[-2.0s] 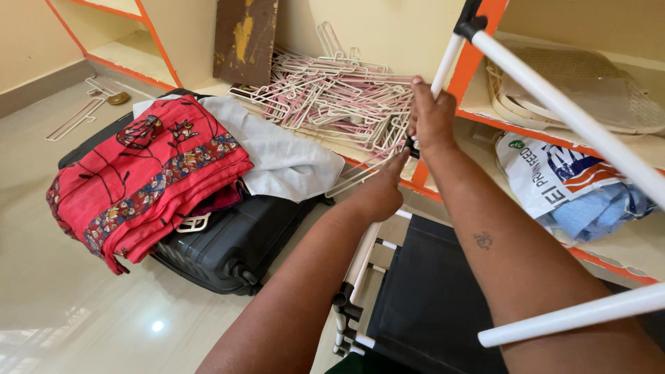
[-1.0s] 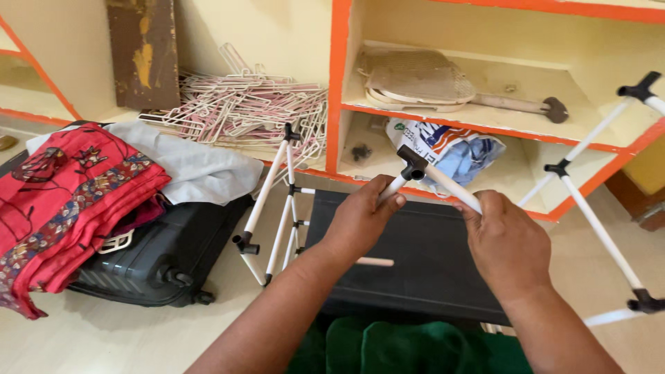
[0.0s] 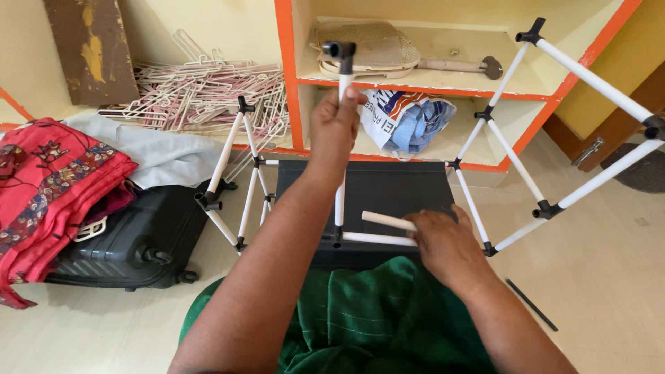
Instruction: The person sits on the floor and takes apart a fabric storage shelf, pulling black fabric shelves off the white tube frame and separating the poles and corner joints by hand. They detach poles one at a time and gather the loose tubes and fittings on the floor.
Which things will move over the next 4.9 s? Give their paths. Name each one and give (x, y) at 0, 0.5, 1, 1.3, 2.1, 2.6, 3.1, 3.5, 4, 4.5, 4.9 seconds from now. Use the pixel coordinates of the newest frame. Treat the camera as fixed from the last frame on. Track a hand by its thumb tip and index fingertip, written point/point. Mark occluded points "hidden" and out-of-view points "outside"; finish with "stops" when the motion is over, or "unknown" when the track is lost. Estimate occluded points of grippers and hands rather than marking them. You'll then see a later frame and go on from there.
white tube rack with black fabric shelves: (369, 205) (369, 205) (369, 205) (369, 205) (369, 205) (369, 205) (364, 207) (338, 189) (350, 185) (349, 176) (346, 173)
long white pole with black corner joints: (342, 145) (365, 140) (398, 94) (416, 128) hidden hidden hidden hidden hidden hidden hidden
short white tube: (400, 223) (409, 225) (416, 240) (489, 210) (520, 361) (503, 354) hidden hidden hidden hidden hidden
short white tube: (384, 240) (393, 226) (403, 247) (476, 209) (510, 350) (491, 349) hidden hidden hidden hidden hidden
long white pole with black corner joints: (593, 80) (593, 80) (593, 80) (593, 80) (593, 80) (593, 80) (593, 80) (593, 80) (540, 79) (537, 74) (529, 65)
short white tube: (608, 175) (608, 175) (608, 175) (608, 175) (608, 175) (608, 175) (608, 175) (608, 175) (539, 172) (538, 168) (528, 156)
left hand: (353, 87)/(362, 103) (368, 160)/(373, 167) (381, 127)/(387, 143) (413, 168)/(420, 162) (531, 270)/(535, 262) (447, 222)/(451, 217) (351, 262)/(359, 237) (385, 242)/(392, 215) (497, 224)/(495, 229) (496, 219)/(493, 225) (492, 209)/(487, 217)
right hand: (414, 230)/(410, 216) (410, 237)/(420, 232) (406, 252)/(406, 265) (467, 217)/(457, 221) outside (512, 373)/(522, 364) (508, 250)/(520, 235) (480, 229)/(486, 211) (518, 165)/(510, 190) (523, 167)/(511, 178) (498, 151)/(506, 174)

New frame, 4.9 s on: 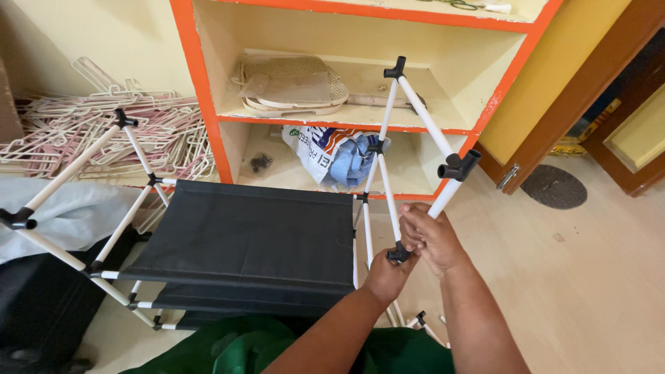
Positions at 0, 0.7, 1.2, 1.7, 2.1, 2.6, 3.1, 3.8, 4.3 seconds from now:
white tube rack with black fabric shelves: (249, 234) (235, 226) (237, 232) (231, 234) (231, 229) (242, 241) stops
long white pole with black corner joints: (426, 116) (416, 92) (467, 100) (479, 104) (443, 57) (480, 98) (377, 153) (164, 219) (167, 213)
short white tube: (432, 212) (436, 185) (514, 162) (522, 156) (448, 75) (458, 100) (276, 145) (30, 353) (34, 341)
short white tube: (389, 109) (389, 109) (389, 109) (378, 99) (375, 86) (472, 139) (548, 225) (190, 302) (186, 267)
left hand: (415, 256)/(412, 265) (405, 236)/(397, 251) (360, 238)/(362, 227) (383, 154)/(373, 138) (375, 154)/(371, 146) (396, 145)/(386, 115) (421, 180)/(420, 154) (235, 199)/(225, 203) (217, 186)/(211, 184)
right hand: (407, 204)/(417, 228) (417, 174)/(425, 195) (493, 187)/(502, 190) (374, 114)/(378, 117) (374, 93)/(380, 113) (471, 176)/(478, 199) (512, 255)/(482, 264) (304, 227)/(309, 231) (284, 218)/(295, 222)

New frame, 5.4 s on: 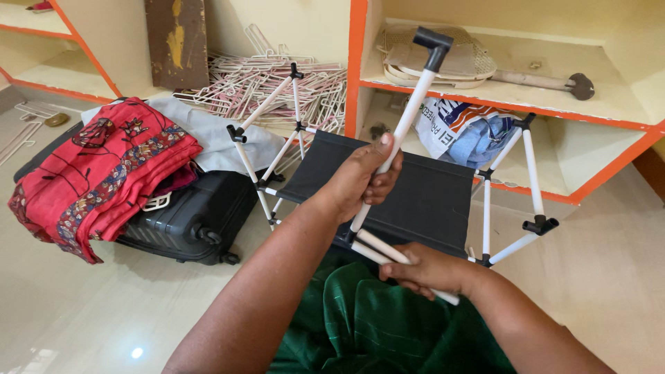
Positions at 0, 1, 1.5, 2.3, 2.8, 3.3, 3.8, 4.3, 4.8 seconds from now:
white tube rack with black fabric shelves: (384, 195) (384, 195) (384, 195) (384, 195) (378, 183) (386, 204) (380, 206) (411, 205) (408, 198)
long white pole with black corner joints: (395, 145) (392, 219) hidden hidden hidden hidden hidden hidden hidden
short white tube: (395, 268) (451, 268) (540, 288) outside hidden hidden hidden hidden hidden
short white tube: (405, 265) (445, 251) (544, 281) outside hidden hidden hidden hidden hidden
long white pole with black corner joints: (266, 103) (266, 103) (266, 103) (266, 103) (266, 103) (266, 103) (266, 103) (298, 147) (300, 145)
short white tube: (246, 162) (246, 162) (246, 162) (246, 162) (246, 162) (246, 162) (265, 192) (285, 221) (284, 212)
short white tube: (513, 247) (513, 247) (513, 247) (513, 247) (507, 246) (543, 246) (520, 245) hidden hidden
left hand: (384, 133)/(392, 166) (405, 224)/(392, 227) (508, 256)/(532, 236) (412, 246)/(416, 220) (366, 231)/(368, 220) (369, 252)/(373, 235) (245, 182)/(215, 173) (303, 237)/(305, 232) (299, 239)/(299, 238)
right hand: (382, 267)/(389, 275) (446, 280)/(452, 260) (551, 298)/(551, 279) outside (514, 242)/(517, 230) (560, 227)/(561, 222) (398, 216)/(409, 186) (274, 222)/(277, 218) (268, 208)/(280, 223)

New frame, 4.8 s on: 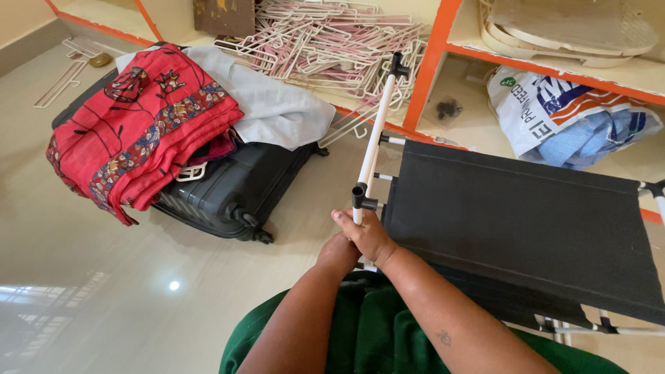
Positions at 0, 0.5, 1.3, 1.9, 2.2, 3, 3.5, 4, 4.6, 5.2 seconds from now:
white tube rack with black fabric shelves: (519, 223) (520, 229) (520, 231) (507, 232) (505, 236) (483, 216) (512, 229) (525, 248) stops
long white pole with black corner joints: (377, 129) (383, 130) (381, 128) (438, 129) (465, 105) (488, 141) (499, 89) (609, 131) (584, 255) outside
short white tube: (357, 221) (361, 221) (359, 218) (484, 213) (521, 157) (528, 183) (506, 121) outside (537, 360) (531, 366)
short white tube: (388, 90) (388, 90) (388, 90) (388, 90) (388, 90) (389, 116) (411, 92) (499, 199) outside outside
left hand: (363, 245)/(361, 241) (364, 242)/(360, 240) (364, 239)/(359, 233) (364, 242)/(346, 218) (368, 227)/(348, 207) (391, 153)/(379, 145) (390, 156)/(383, 150) (441, 115)/(445, 115) outside outside
right hand: (338, 213)/(349, 232) (347, 207)/(346, 224) (335, 206)/(347, 226) (467, 193)/(468, 198) (549, 144)/(538, 152) (380, 114)/(382, 135) (395, 97)/(399, 115) (452, 210)/(467, 230) outside outside

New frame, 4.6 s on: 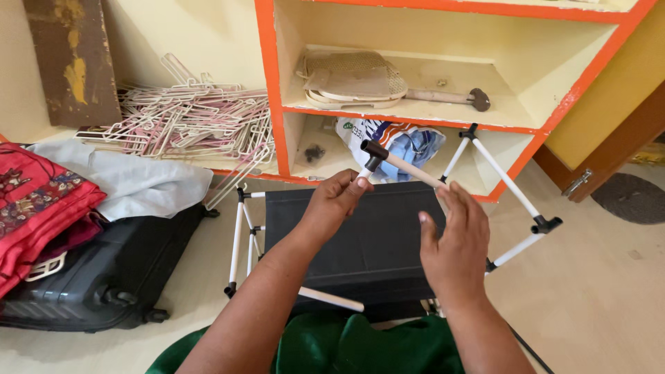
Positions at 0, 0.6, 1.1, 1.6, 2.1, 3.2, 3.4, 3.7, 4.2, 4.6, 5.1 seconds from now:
white tube rack with black fabric shelves: (359, 239) (359, 239) (359, 239) (359, 239) (359, 239) (359, 245) (352, 241) (350, 226) (318, 225) stops
long white pole with black corner joints: (322, 216) (339, 231) (336, 185) (430, 184) (578, 236) hidden hidden hidden hidden hidden hidden
short white tube: (327, 298) (295, 293) (377, 288) (445, 315) (482, 331) hidden hidden hidden hidden hidden hidden
short white tube: (421, 176) (457, 252) (404, 296) (456, 323) (501, 337) hidden hidden hidden hidden hidden hidden
long white pole with black corner joints: (506, 178) (506, 178) (506, 178) (506, 178) (506, 178) (506, 178) (506, 178) (506, 178) (464, 191) (468, 187) (460, 183)
short white tube: (517, 249) (517, 249) (517, 249) (517, 249) (517, 249) (517, 249) (517, 249) (517, 249) (464, 265) (462, 259) (458, 257)
left hand: (365, 181)/(371, 192) (400, 226)/(387, 228) (349, 114)/(366, 128) (428, 188)/(435, 213) (564, 244)/(540, 264) (351, 306)/(361, 271) (316, 295)/(341, 269) (304, 273)/(318, 244) (452, 291)/(443, 270) (445, 293)/(439, 280) (444, 290)/(436, 278)
right hand: (415, 218)/(429, 198) (460, 237)/(474, 240) (395, 293)/(401, 277) (432, 321)/(442, 304) (483, 341)/(485, 333) outside outside (488, 278)/(503, 264) (453, 246)/(450, 265) (451, 248)/(462, 270) (445, 245)/(455, 266)

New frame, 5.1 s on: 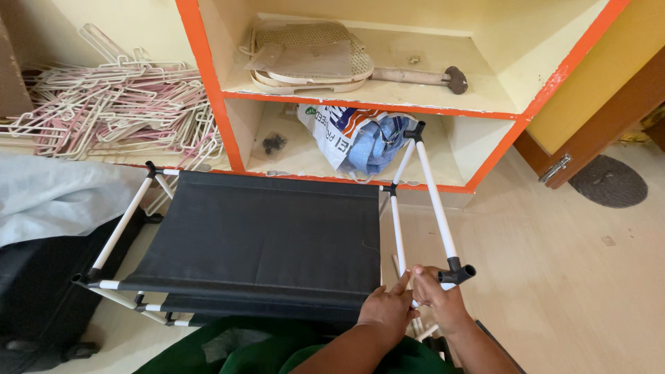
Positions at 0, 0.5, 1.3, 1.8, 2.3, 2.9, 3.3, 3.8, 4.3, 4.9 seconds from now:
long white pole with black corner joints: (436, 198) (440, 197) (495, 174) (494, 177) (471, 123) (473, 123) (439, 103) (462, 111) (469, 119) (497, 83)
short white tube: (431, 296) (437, 290) (538, 225) (523, 221) (470, 129) (472, 128) (428, 103) (457, 109) (459, 113) (397, 181)
short white tube: (403, 162) (403, 162) (403, 162) (397, 162) (402, 157) (402, 162) (401, 156) (403, 165) (410, 168) (449, 136)
left hand: (418, 316)/(409, 299) (418, 313)/(412, 295) (421, 294)/(408, 273) (406, 272)/(395, 234) (406, 264)/(390, 225) (408, 280)/(398, 239) (405, 258)/(396, 221) (413, 275)/(399, 243) (408, 281)/(397, 244) (405, 259)/(396, 225)
right hand: (418, 266)/(429, 292) (427, 260)/(429, 287) (493, 225)/(498, 222) (400, 159)/(397, 174) (400, 163)/(409, 180) (416, 155)/(408, 165) (403, 156)/(410, 174) (416, 157)/(410, 177) (424, 159)/(418, 178) (457, 137)/(467, 165)

